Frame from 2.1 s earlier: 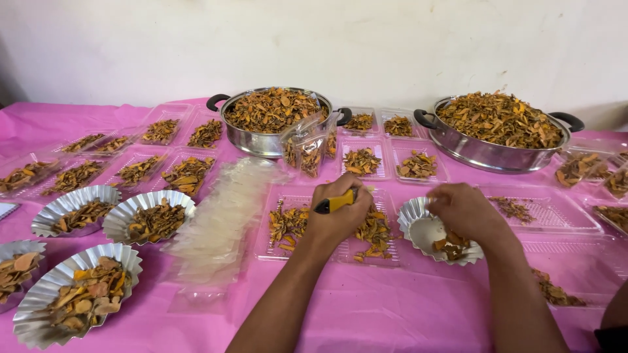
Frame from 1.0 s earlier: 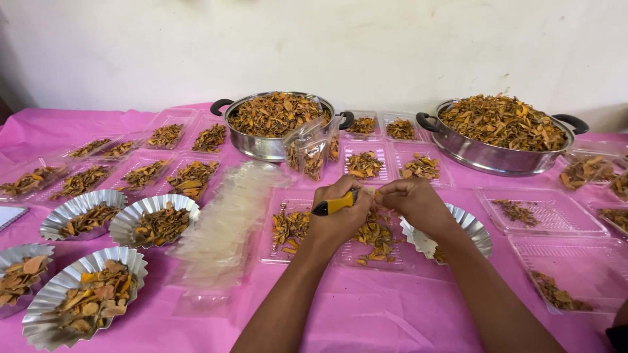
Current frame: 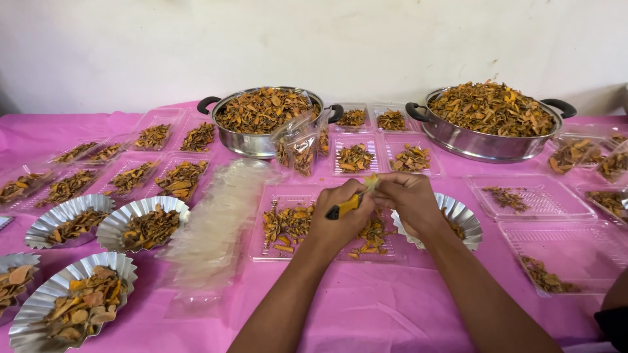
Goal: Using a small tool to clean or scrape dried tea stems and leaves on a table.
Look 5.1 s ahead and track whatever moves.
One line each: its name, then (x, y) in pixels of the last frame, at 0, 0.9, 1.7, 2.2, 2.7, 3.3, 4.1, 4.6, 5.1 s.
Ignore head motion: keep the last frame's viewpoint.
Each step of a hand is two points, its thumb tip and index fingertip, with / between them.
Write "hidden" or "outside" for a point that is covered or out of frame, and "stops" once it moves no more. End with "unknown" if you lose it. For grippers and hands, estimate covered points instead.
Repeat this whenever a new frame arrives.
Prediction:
small yellow and black brush: (348, 205) (328, 200) (337, 204) (326, 200) stops
small dried tea piece: (374, 181) (376, 181) (394, 181) hidden hidden hidden hidden hidden hidden
left hand: (367, 198)/(364, 200) (358, 185)/(364, 184) (362, 192)/(362, 194) (350, 185)/(353, 184) stops
right hand: (376, 187)/(372, 180) (382, 182)/(377, 179) (402, 186)/(397, 183) (369, 209)/(366, 210) (355, 206)/(368, 212) (347, 219)/(364, 221) (350, 231)/(361, 231) (358, 222)/(364, 225) (349, 230)/(360, 229)

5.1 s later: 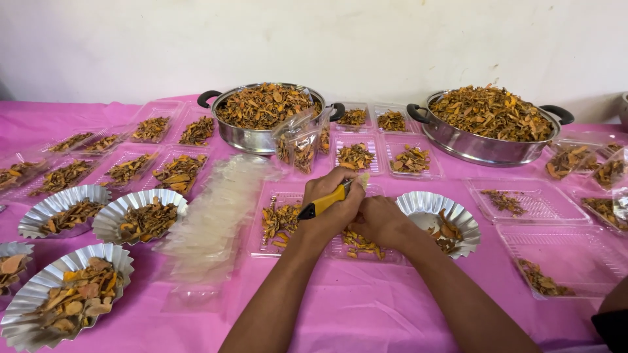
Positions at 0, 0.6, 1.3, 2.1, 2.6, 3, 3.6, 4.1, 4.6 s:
thin dried tea stem: hidden hidden (367, 182) (375, 171) (375, 172) (377, 170) hidden hidden hidden
left hand: (355, 181)/(357, 181) (356, 181)/(359, 179) (351, 180)/(355, 180) (362, 182)/(367, 183) (363, 190)/(365, 189) (362, 182)/(366, 179) (363, 188)/(361, 192) (354, 174)/(357, 167) (352, 183)/(355, 168)
right hand: (350, 227)/(360, 226) (355, 218)/(356, 217) (369, 178)/(361, 175) (377, 173)/(374, 168) (379, 172)/(378, 166) (380, 171)/(379, 165) (426, 212)/(430, 222) (369, 207)/(367, 205) (373, 201)/(369, 201)

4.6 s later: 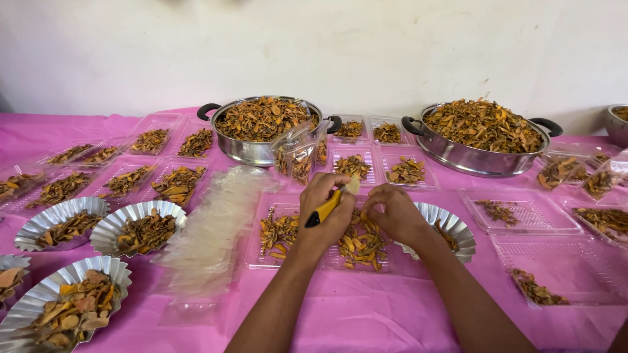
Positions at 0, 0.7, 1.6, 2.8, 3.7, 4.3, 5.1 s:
orange dried tea piece: hidden hidden hidden (370, 206) (376, 196) (377, 195) (386, 190)
left hand: (346, 195)/(349, 181) (359, 207)/(362, 203) (355, 203)/(358, 198) (354, 204)/(358, 204) (349, 196)/(356, 190) (354, 199)/(360, 196) (366, 212)/(371, 212)
right hand: (368, 213)/(364, 212) (369, 199)/(366, 189) (368, 245)/(365, 243) (373, 203)/(369, 200) (381, 197)/(374, 192) (380, 197)/(372, 193) (391, 201)/(386, 198)

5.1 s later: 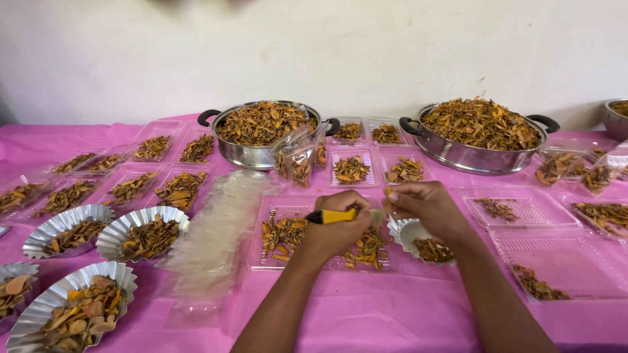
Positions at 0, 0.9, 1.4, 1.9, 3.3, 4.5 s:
left hand: (367, 214)/(372, 214) (358, 203)/(362, 195) (358, 201)/(361, 198) (359, 202)/(362, 199) (355, 196)/(360, 198) (362, 214)/(360, 219)
right hand: (392, 203)/(387, 200) (370, 252)/(364, 249) (364, 254)/(359, 244) (359, 245)/(364, 245) (364, 226)/(361, 222) (381, 200)/(370, 194)

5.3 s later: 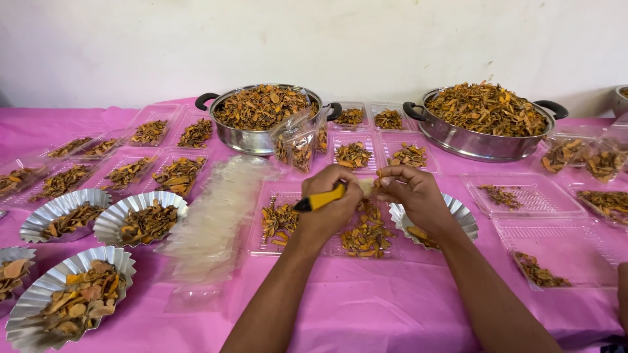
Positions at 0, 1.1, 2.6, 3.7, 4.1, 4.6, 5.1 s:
small yellow and black brush: (329, 197) (346, 199) (330, 196) (330, 196) (338, 196) (336, 195) (325, 197)
left hand: (354, 186)/(358, 189) (364, 194)/(361, 198) (347, 180)/(349, 183) (349, 178)/(350, 182) (360, 189)/(359, 190) (358, 194)/(360, 196) (353, 180)/(355, 177)
right hand: (384, 180)/(378, 175) (386, 179)/(385, 177) (361, 211)/(361, 206) (372, 188)/(365, 180) (372, 183)/(368, 178) (376, 177)/(374, 173) (374, 176)/(371, 172)

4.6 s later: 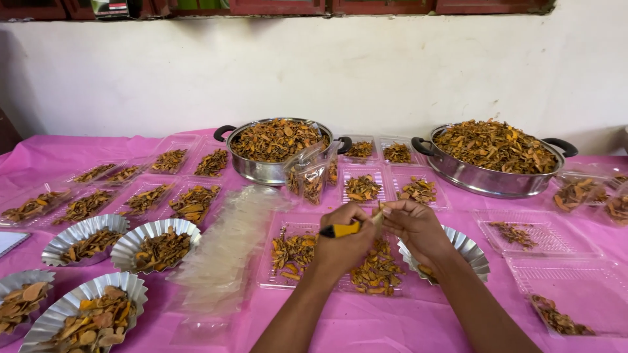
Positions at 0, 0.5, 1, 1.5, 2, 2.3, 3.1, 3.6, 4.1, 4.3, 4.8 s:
small yellow and black brush: (346, 229) (335, 231) (346, 230) (342, 228) (339, 228) (342, 230) (335, 229) (336, 238) (345, 245) (354, 243) (336, 235)
left hand: (368, 229)/(370, 231) (363, 215)/(365, 213) (370, 223)/(372, 223) (366, 220)/(368, 223) (363, 218)/(366, 220) (365, 219)/(368, 223) (361, 216)/(363, 218) (365, 220)/(365, 221) (374, 221)/(374, 224) (376, 231)/(374, 234) (367, 222)/(369, 222)
right hand: (385, 212)/(383, 207) (383, 211)/(381, 207) (384, 212)/(378, 208) (416, 231)/(412, 236) (395, 281)/(391, 273) (387, 275)/(391, 277) (387, 241)/(373, 245) (389, 236)/(378, 228) (389, 233)/(382, 227) (392, 231)/(384, 225) (388, 230)/(379, 221)

